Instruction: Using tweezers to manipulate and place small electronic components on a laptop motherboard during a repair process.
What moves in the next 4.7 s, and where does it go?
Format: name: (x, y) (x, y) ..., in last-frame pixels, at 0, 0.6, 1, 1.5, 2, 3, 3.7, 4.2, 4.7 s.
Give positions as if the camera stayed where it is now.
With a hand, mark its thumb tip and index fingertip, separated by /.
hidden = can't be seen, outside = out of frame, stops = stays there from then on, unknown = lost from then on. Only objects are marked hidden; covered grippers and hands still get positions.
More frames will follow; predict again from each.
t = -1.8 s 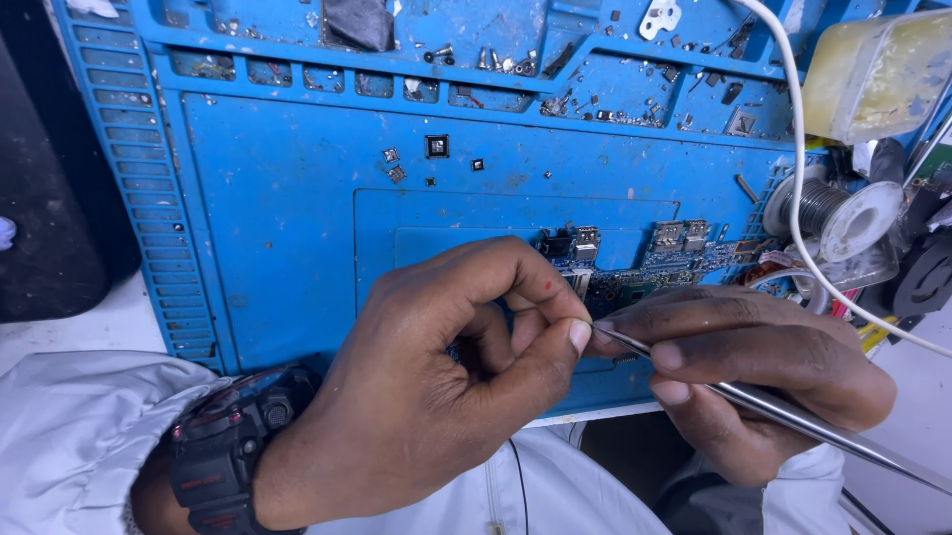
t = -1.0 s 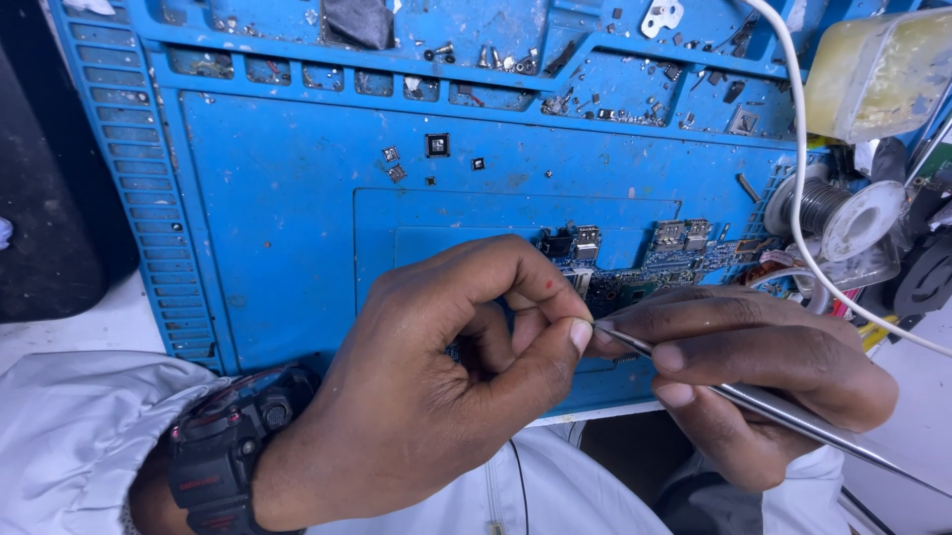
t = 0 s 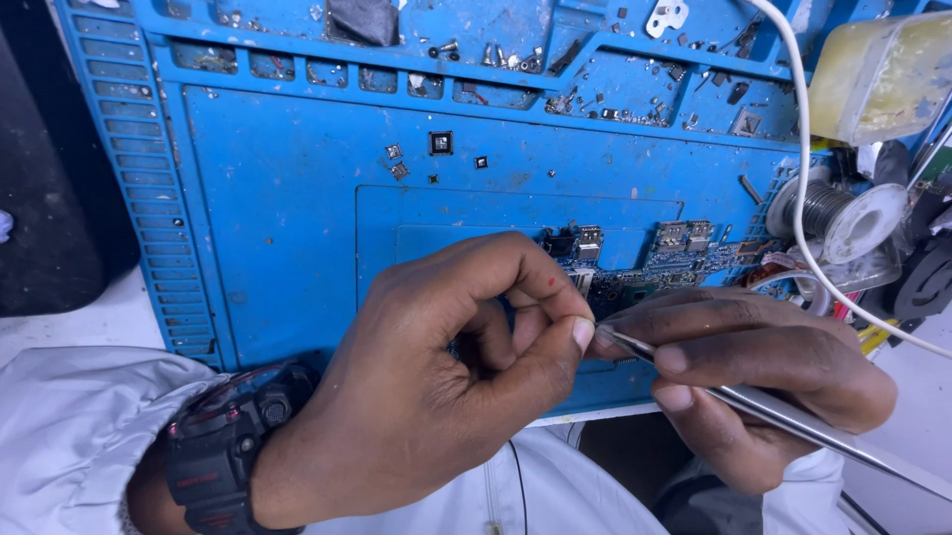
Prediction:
metal tweezers: (785, 418) (787, 413) (788, 414) (785, 415) (785, 415) (781, 412) (782, 411) (739, 390) (740, 391)
left hand: (586, 331)/(578, 332) (583, 332)/(575, 329) (583, 333)/(577, 328) (583, 334)/(578, 326) (582, 331)/(576, 327) (581, 331)/(575, 327) (580, 330)/(573, 326) (587, 336)/(579, 335) (604, 354)/(599, 350)
right hand: (673, 383)/(672, 358) (670, 380)/(675, 354) (668, 378)/(672, 356) (667, 375)/(668, 354) (669, 377)/(670, 352) (666, 373)/(666, 352) (669, 374)/(668, 352) (605, 360)/(624, 314) (615, 374)/(628, 334)

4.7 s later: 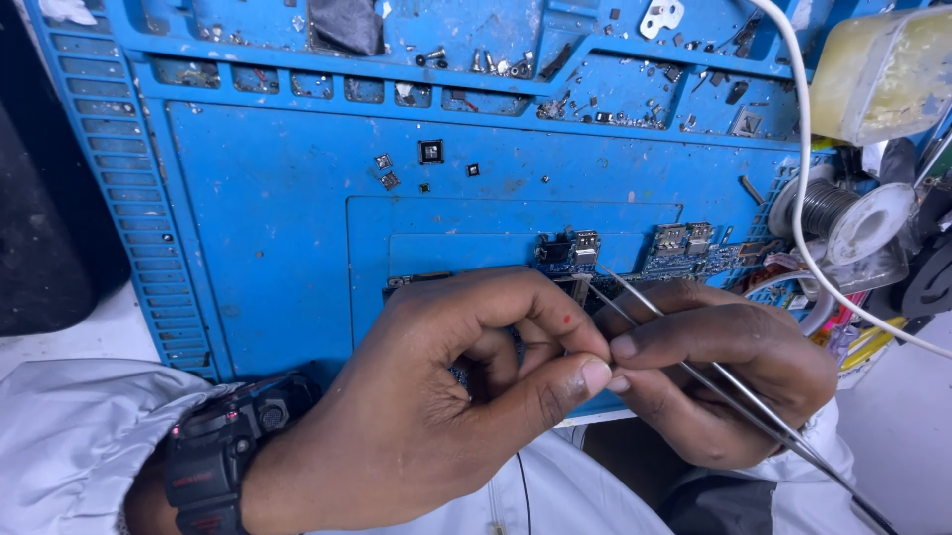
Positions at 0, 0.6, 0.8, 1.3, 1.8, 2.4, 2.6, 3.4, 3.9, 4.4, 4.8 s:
metal tweezers: (739, 403) (751, 402) (754, 404) (754, 406) (754, 404) (752, 403) (752, 402) (743, 411) (751, 406) (709, 471) (723, 504)
tiny black chip: (613, 367) (622, 397) (625, 397) (625, 396) (624, 393) (623, 391) (622, 391) (618, 377) hidden hidden hidden
left hand: (600, 368)/(595, 363) (619, 384)/(613, 390) (615, 383)/(619, 382) (617, 385)/(614, 388) (616, 384)/(616, 381) (615, 384)/(612, 384) (613, 384)/(610, 384) (604, 374)/(599, 379) (603, 375)/(622, 359) (605, 397)/(610, 402) (612, 416)/(626, 421)
right hand: (612, 384)/(626, 344) (626, 411)/(644, 367) (628, 414)/(645, 373) (625, 412)/(643, 377) (630, 411)/(642, 373) (626, 409)/(644, 374) (627, 409)/(645, 374) (609, 400)/(634, 363) (628, 389)/(643, 361) (649, 434)/(618, 398) (669, 470)/(628, 430)

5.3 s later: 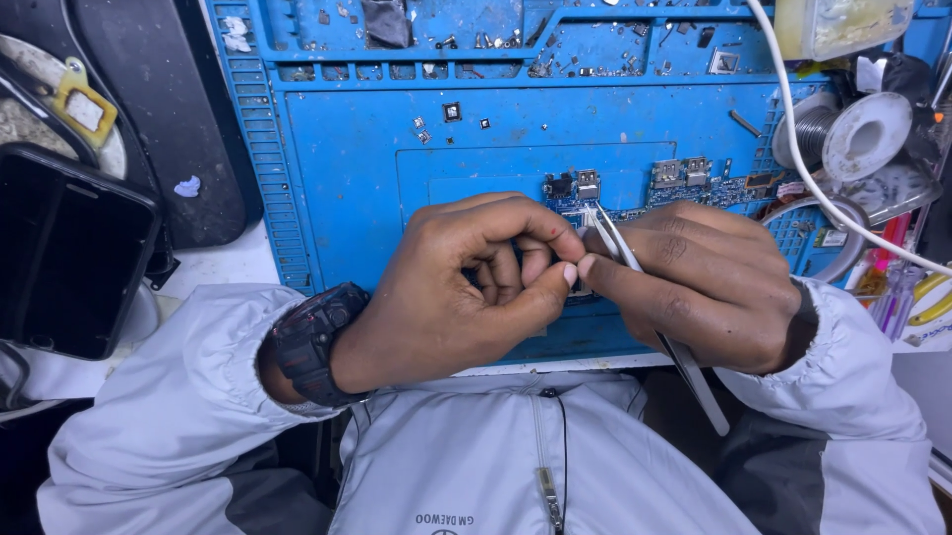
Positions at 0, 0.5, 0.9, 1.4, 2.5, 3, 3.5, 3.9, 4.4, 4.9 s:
metal tweezers: (660, 320) (656, 322) (655, 317) (655, 316) (655, 312) (652, 311) (662, 306) (651, 309) (654, 304) (663, 297)
left hand: (574, 268)/(576, 260) (563, 271)/(567, 269) (562, 270)/(571, 263) (564, 270)/(567, 262) (562, 265)/(567, 262) (558, 265)/(562, 268) (559, 263)/(569, 255) (559, 267)/(558, 270) (560, 265)/(564, 261) (562, 259)/(567, 251)
right hand: (617, 285)/(584, 272) (604, 279)/(580, 276) (607, 280)/(579, 273) (602, 280)/(576, 275) (601, 272)/(579, 269) (600, 273)/(577, 272) (597, 253)/(587, 268) (599, 276)/(574, 273) (605, 267)/(579, 268) (598, 265)/(589, 260)

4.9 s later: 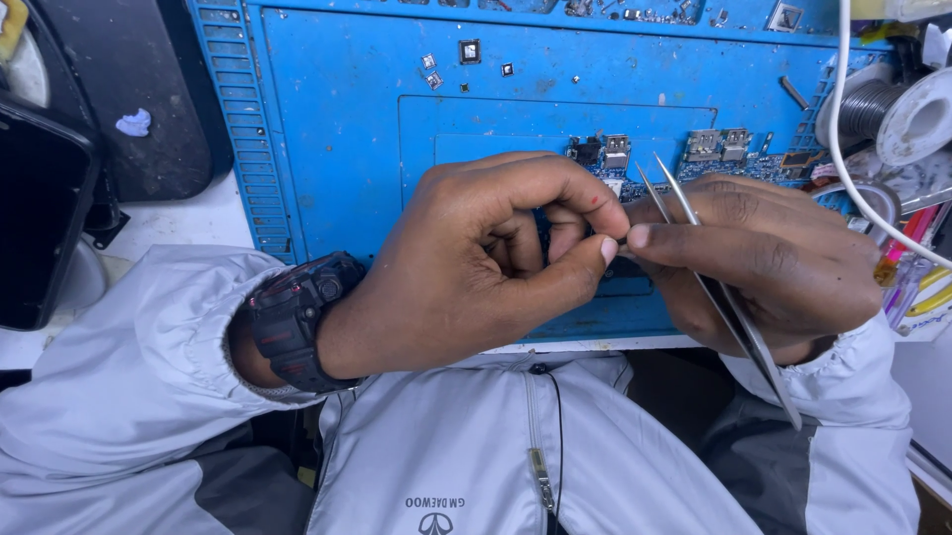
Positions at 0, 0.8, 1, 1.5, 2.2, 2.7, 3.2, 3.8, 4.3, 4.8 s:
metal tweezers: (721, 291) (746, 293) (726, 301) (714, 295) (742, 285) (749, 282) (749, 283) (744, 285) (783, 260) (805, 273)
tiny black chip: (622, 242) hidden hidden hidden (644, 244) (648, 250) (649, 253) (643, 253) hidden hidden
left hand: (610, 242)/(618, 233) (605, 215)/(600, 239) (616, 227)/(613, 250) (618, 234)/(628, 235) (623, 235)/(645, 231) (631, 242)/(649, 233) (633, 242)/(650, 238) (626, 241)/(645, 233) (505, 82)/(510, 97) unknown
right hand: (642, 249)/(635, 243) (640, 234)/(653, 232) (622, 255)/(643, 241) (652, 250)/(641, 242) (650, 248)/(654, 230) (657, 242)/(665, 230) (661, 250)/(662, 226) (648, 252)/(659, 231) (696, 217)/(695, 191) (696, 205)/(707, 187)

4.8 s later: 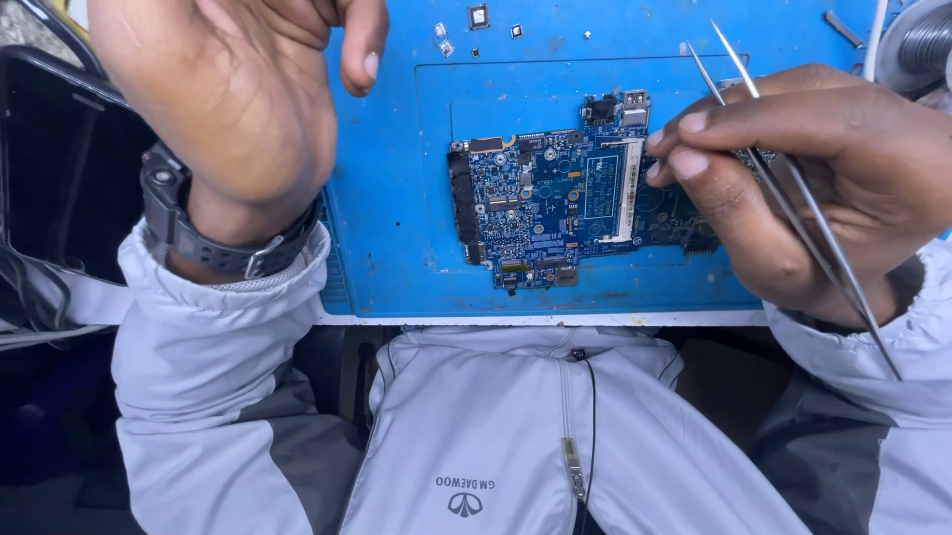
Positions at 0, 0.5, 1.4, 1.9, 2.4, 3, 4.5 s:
metal tweezers: (799, 205) (799, 209) (742, 231) (752, 224) (796, 215) (795, 210) (855, 222)
right hand: (680, 143)/(691, 125) (682, 147)/(696, 125) (641, 186)/(641, 162) (634, 197)/(639, 170) (652, 220)/(650, 189) (651, 226)/(650, 201) (713, 239)/(695, 197)

